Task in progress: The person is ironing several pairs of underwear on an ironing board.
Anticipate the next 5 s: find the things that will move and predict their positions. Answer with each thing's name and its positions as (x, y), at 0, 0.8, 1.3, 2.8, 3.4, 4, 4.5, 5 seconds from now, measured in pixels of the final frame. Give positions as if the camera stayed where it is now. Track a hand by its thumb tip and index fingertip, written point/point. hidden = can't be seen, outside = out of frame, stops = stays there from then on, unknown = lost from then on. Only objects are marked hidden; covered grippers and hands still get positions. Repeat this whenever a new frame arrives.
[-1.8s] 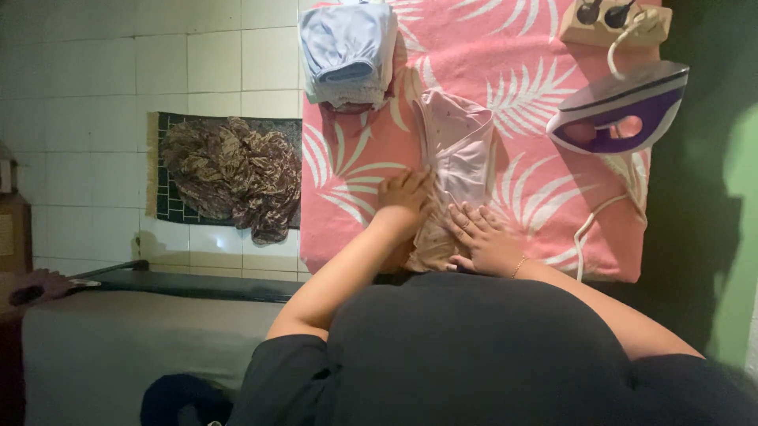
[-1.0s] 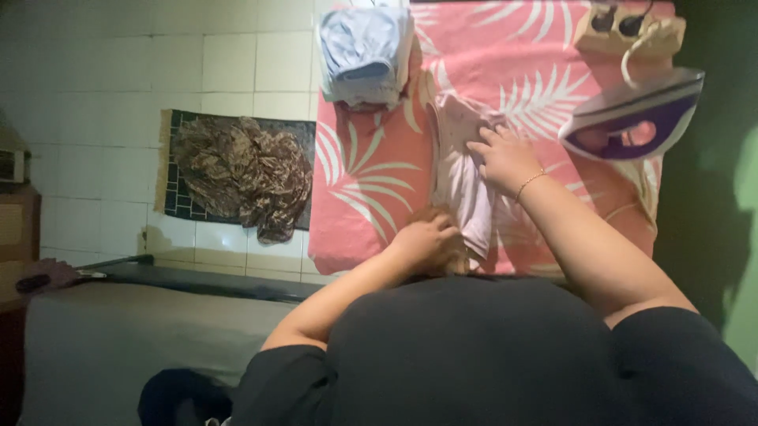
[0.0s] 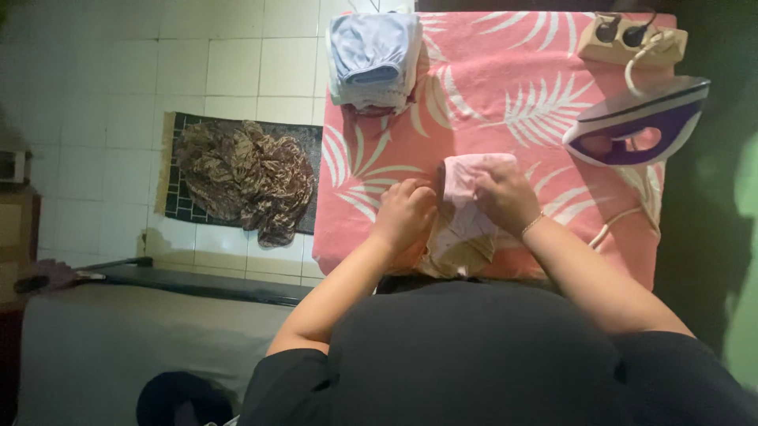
pale pink underwear: (468, 213) (465, 211) (484, 203) (488, 201) (477, 201) (477, 201) (477, 201) (489, 185)
purple and white iron: (636, 127) (636, 127) (636, 127) (636, 127) (628, 125) (490, 210) (501, 203) (554, 165)
left hand: (433, 207)/(431, 195) (441, 212)/(437, 158) (426, 223)/(438, 208) (450, 223)/(453, 172) (434, 212)/(427, 206) (428, 217)/(420, 216) (414, 203)/(412, 209) (449, 169)/(435, 166)
right hand: (474, 188)/(475, 180) (474, 205)/(487, 151) (480, 260)/(466, 250) (476, 231)/(483, 180) (623, 145)/(631, 141) (473, 203)/(499, 195) (484, 178)/(506, 172) (535, 128)/(557, 134)

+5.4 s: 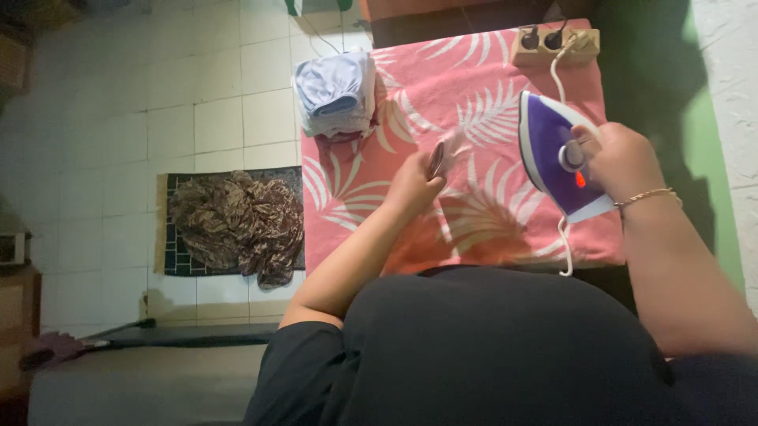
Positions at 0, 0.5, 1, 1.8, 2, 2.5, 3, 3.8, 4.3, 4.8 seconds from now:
pale pink underwear: (450, 151) (448, 189) (448, 189) (443, 201) (443, 201) (432, 196) (329, 163) (293, 82) (337, 208) (337, 208)
purple and white iron: (565, 154) (541, 160) (458, 180) (545, 136) (552, 144) (536, 144) (512, 151) outside stops
left hand: (440, 181)/(437, 172) (425, 232)/(431, 222) (391, 223)/(385, 212) (420, 214)/(400, 208) (424, 215)/(401, 209) (413, 204)/(413, 193) (338, 158)/(332, 139) (300, 104)/(311, 125) (268, 183)/(274, 186) (263, 311)/(262, 305)
right hand: (575, 129)/(594, 151) (548, 148)/(558, 151) (448, 166)/(470, 159) (551, 148)/(561, 132) (547, 158)/(553, 148) (533, 158)/(543, 152) (531, 158)/(548, 156) (587, 190)/(602, 174) (494, 223)/(509, 193) (381, 284)/(382, 251)

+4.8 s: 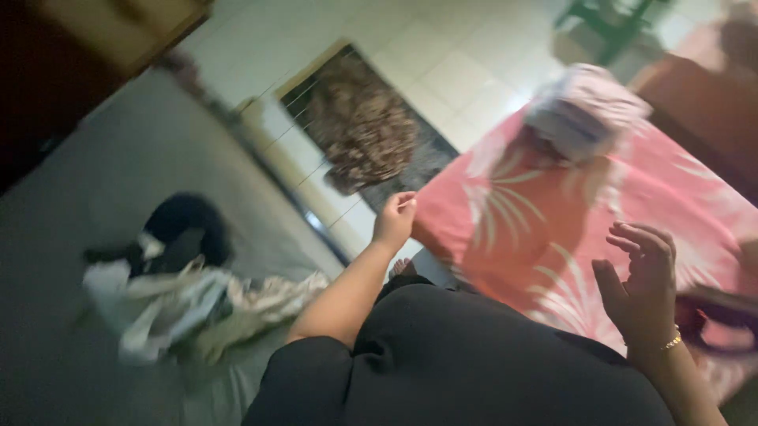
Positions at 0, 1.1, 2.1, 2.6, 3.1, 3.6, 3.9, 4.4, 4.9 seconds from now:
cream underwear with yellow print: (290, 298) (274, 289) (385, 200) (470, 237) (481, 263) (622, 283) (695, 272) (690, 347) outside
left hand: (412, 200)/(411, 195) (269, 283)/(256, 276) (355, 191)/(365, 181) (430, 228)/(444, 226) (404, 191)/(427, 195) (509, 240)/(520, 250) (542, 265)/(533, 241) (699, 318)/(686, 308) (643, 221)/(615, 231)
right hand: (593, 257)/(625, 230) (382, 243)/(371, 210) (416, 244)/(420, 223) (452, 246)/(456, 248) (592, 259)/(556, 243) (660, 305)/(674, 298) (737, 319)/outside (709, 373)/(716, 329) outside

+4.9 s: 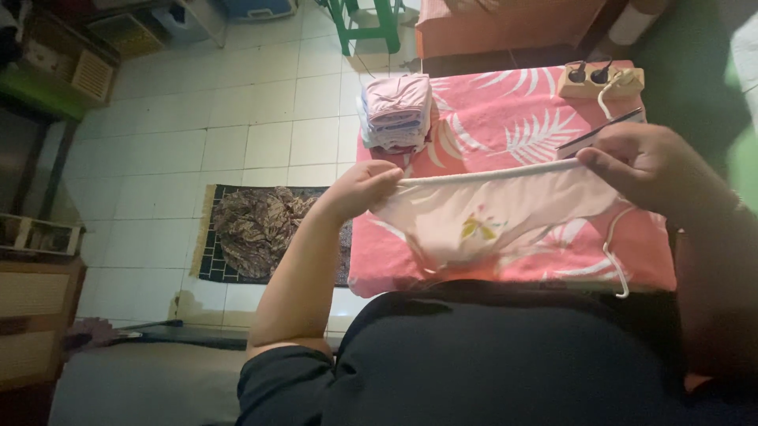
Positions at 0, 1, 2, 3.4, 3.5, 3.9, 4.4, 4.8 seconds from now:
cream underwear with yellow print: (486, 215) (478, 192) (484, 199) (482, 214) (484, 203) (493, 205) (487, 205) (479, 206)
left hand: (400, 171)/(399, 190) (424, 239)/(421, 238) (417, 257)/(410, 252) (441, 136)/(444, 131) (448, 122)/(450, 118) (436, 200)/(425, 193) (420, 255)/(416, 260) (409, 264)/(402, 264)
right hand: (580, 159)/(588, 162) (517, 212)/(525, 203) (554, 236)/(556, 229) (556, 231)/(561, 222) (562, 223)/(569, 212) (566, 249)/(568, 241) (575, 242)/(577, 230) (563, 248)/(566, 242)

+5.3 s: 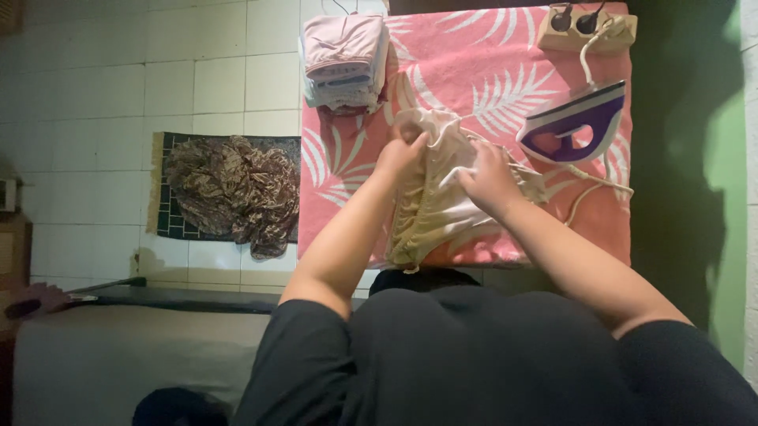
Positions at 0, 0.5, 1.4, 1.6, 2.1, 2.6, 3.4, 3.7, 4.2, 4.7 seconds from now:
purple and white iron: (573, 127) (573, 127) (573, 127) (573, 127) (573, 127) (573, 127) (581, 127) (563, 121) (500, 205) (502, 210)
cream underwear with yellow print: (444, 189) (447, 192) (440, 199) (443, 202) (463, 179) (459, 178) (459, 185) (457, 188) (442, 187) (441, 190)
left hand: (427, 139)/(402, 125) (416, 118)/(399, 114) (411, 133)/(402, 113) (412, 133)/(402, 114) (415, 192)/(405, 195) (403, 224)/(404, 223) (406, 254)/(402, 238) (398, 255)/(392, 254) (397, 265)/(392, 264) (399, 262)/(390, 264)
right hand: (460, 170)/(472, 141) (457, 160)/(453, 138) (437, 158)/(441, 147) (439, 148)/(449, 132) (473, 220)/(478, 215) (487, 230)/(484, 219) (576, 164)/(607, 133) (573, 130)/(571, 134) (482, 200)/(507, 193) (492, 209)/(509, 198)

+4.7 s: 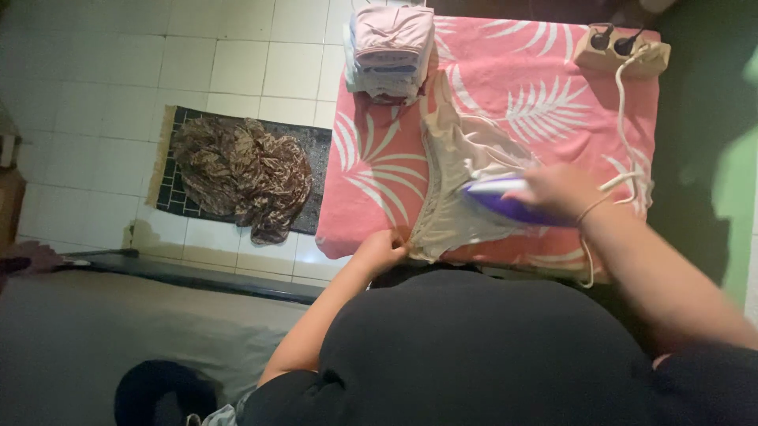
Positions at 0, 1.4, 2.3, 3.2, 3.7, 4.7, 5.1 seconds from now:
purple and white iron: (521, 199) (555, 198) (650, 142) (656, 127) stops
cream underwear with yellow print: (456, 178) (461, 192) (470, 194) (475, 186) (472, 187) (454, 170) (457, 165)
left hand: (410, 248)/(400, 249) (396, 263)/(389, 257) (397, 261)/(396, 254) (404, 255)/(400, 248) (402, 257)/(399, 251) (407, 262)/(392, 251) (422, 232)/(417, 228)
right hand: (508, 198)/(525, 187) (539, 182)/(564, 185) (648, 147)/(666, 147) (639, 142)/(679, 130) (549, 197)/(557, 200) (446, 210)/(445, 178) (452, 254)/(451, 215)

